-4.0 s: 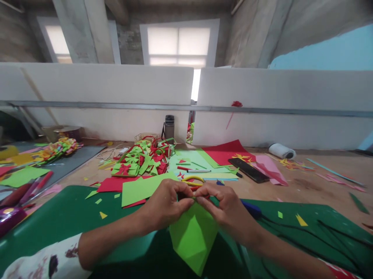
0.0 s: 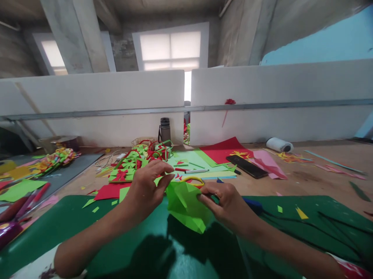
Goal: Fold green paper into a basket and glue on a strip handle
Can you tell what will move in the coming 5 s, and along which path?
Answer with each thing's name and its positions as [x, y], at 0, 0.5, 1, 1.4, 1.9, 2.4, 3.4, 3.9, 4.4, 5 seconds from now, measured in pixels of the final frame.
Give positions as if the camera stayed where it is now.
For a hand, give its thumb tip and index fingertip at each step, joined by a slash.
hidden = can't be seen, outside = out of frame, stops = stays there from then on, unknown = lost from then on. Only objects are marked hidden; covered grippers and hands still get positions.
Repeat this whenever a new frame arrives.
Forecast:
folded green paper basket: [188, 205] [192, 213] [188, 218] [195, 219] [196, 224] [190, 231] [193, 223] [198, 212] [196, 209] [198, 209]
left hand: [174, 174]/[176, 176] [183, 197]/[186, 197] [186, 205]/[193, 207] [191, 207]/[188, 209] [199, 212]/[189, 214] [197, 223]/[191, 223] [195, 217]/[195, 217] [195, 200]/[193, 210] [196, 200]/[194, 211] [196, 204]/[190, 227]
right hand: [199, 195]/[200, 204] [197, 201]/[195, 207] [195, 203]/[197, 211] [201, 197]/[193, 191] [200, 200]/[187, 193] [198, 204]/[187, 197] [203, 212]/[190, 198] [197, 230]/[195, 204] [209, 210]/[196, 196] [213, 206]/[200, 197]

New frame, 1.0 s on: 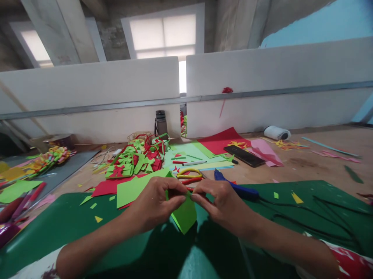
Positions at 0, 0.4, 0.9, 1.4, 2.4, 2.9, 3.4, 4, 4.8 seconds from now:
folded green paper basket: [184, 209] [191, 211] [192, 215] [186, 222] [189, 214] [194, 204] [192, 201] [195, 200] [188, 207]
left hand: [182, 197]/[189, 199] [187, 199]/[183, 200] [195, 203]/[186, 205] [193, 214]/[187, 214] [192, 208]/[192, 208] [191, 192]/[189, 202] [192, 192]/[190, 202] [192, 195]/[186, 218] [186, 192]/[200, 190]
right hand: [192, 195]/[193, 202] [197, 188]/[189, 183] [196, 191]/[183, 185] [194, 196]/[183, 190] [199, 202]/[187, 190] [192, 221]/[191, 196] [206, 201]/[193, 187] [209, 197]/[196, 188] [206, 202]/[191, 198]

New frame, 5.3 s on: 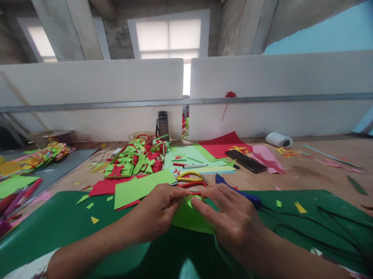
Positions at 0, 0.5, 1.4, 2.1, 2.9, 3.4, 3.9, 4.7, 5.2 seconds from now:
folded green paper basket: [190, 215] [193, 215] [199, 217] [200, 221] [198, 218] [197, 218] [198, 216] [195, 237] [198, 230]
left hand: [186, 199]/[200, 206] [190, 200]/[200, 212] [192, 210]/[194, 224] [192, 210]/[194, 224] [189, 203]/[194, 208] [189, 207]/[195, 216] [193, 208]/[209, 210] [192, 207]/[197, 224] [192, 207]/[195, 204]
right hand: [208, 208]/[192, 202] [209, 204]/[196, 199] [211, 204]/[203, 203] [213, 209]/[201, 205] [211, 215]/[203, 221] [207, 213]/[197, 214] [203, 212]/[194, 205] [200, 204]/[198, 202] [198, 204]/[202, 211]

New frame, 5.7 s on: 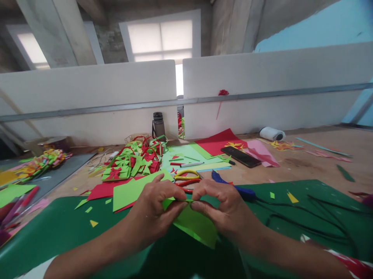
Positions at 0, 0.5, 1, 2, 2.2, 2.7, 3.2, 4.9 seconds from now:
folded green paper basket: [195, 222] [196, 226] [190, 227] [189, 213] [189, 212] [193, 215] [177, 204] [175, 204]
blue hot glue gun: [238, 191] [238, 191] [238, 191] [238, 191] [238, 191] [238, 191] [224, 188] [221, 198]
left hand: [183, 202]/[187, 206] [188, 203]/[190, 211] [184, 201]/[189, 204] [179, 194]/[178, 192] [182, 195]/[178, 197] [185, 198]/[185, 204] [171, 190]/[171, 197] [171, 188]/[176, 195]
right hand: [192, 202]/[193, 207] [192, 202]/[192, 209] [193, 195]/[189, 204] [197, 194]/[196, 200] [198, 190]/[194, 197] [196, 196]/[192, 201] [236, 195]/[226, 183] [224, 215]/[211, 198]

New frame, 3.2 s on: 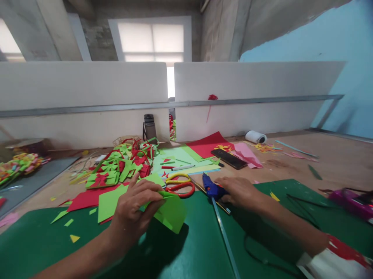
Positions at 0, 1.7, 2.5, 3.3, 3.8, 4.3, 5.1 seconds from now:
folded green paper basket: [169, 211] [167, 210] [168, 215] [169, 216] [169, 217] stops
blue hot glue gun: [214, 190] [212, 201] [211, 204] [209, 204] [210, 204] [211, 205] [210, 196]
right hand: [226, 196]/[216, 184] [215, 219]/[202, 202] [212, 218]/[201, 197] [215, 218]/[203, 197] [215, 219]/[203, 197] [214, 218]/[202, 197] [213, 209]/[205, 199]

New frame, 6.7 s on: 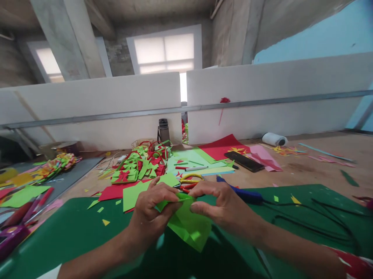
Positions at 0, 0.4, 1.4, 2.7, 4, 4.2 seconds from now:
folded green paper basket: [189, 222] [187, 217] [190, 216] [190, 214] stops
left hand: [179, 200]/[179, 207] [178, 200]/[178, 193] [185, 201]/[186, 207] [182, 195]/[182, 202] [180, 193]/[180, 199] [180, 193]/[180, 200]
right hand: [189, 205]/[185, 203] [187, 199]/[187, 205] [189, 202]/[188, 204] [192, 200]/[188, 194] [196, 179]/[203, 194] [198, 176]/[208, 193]

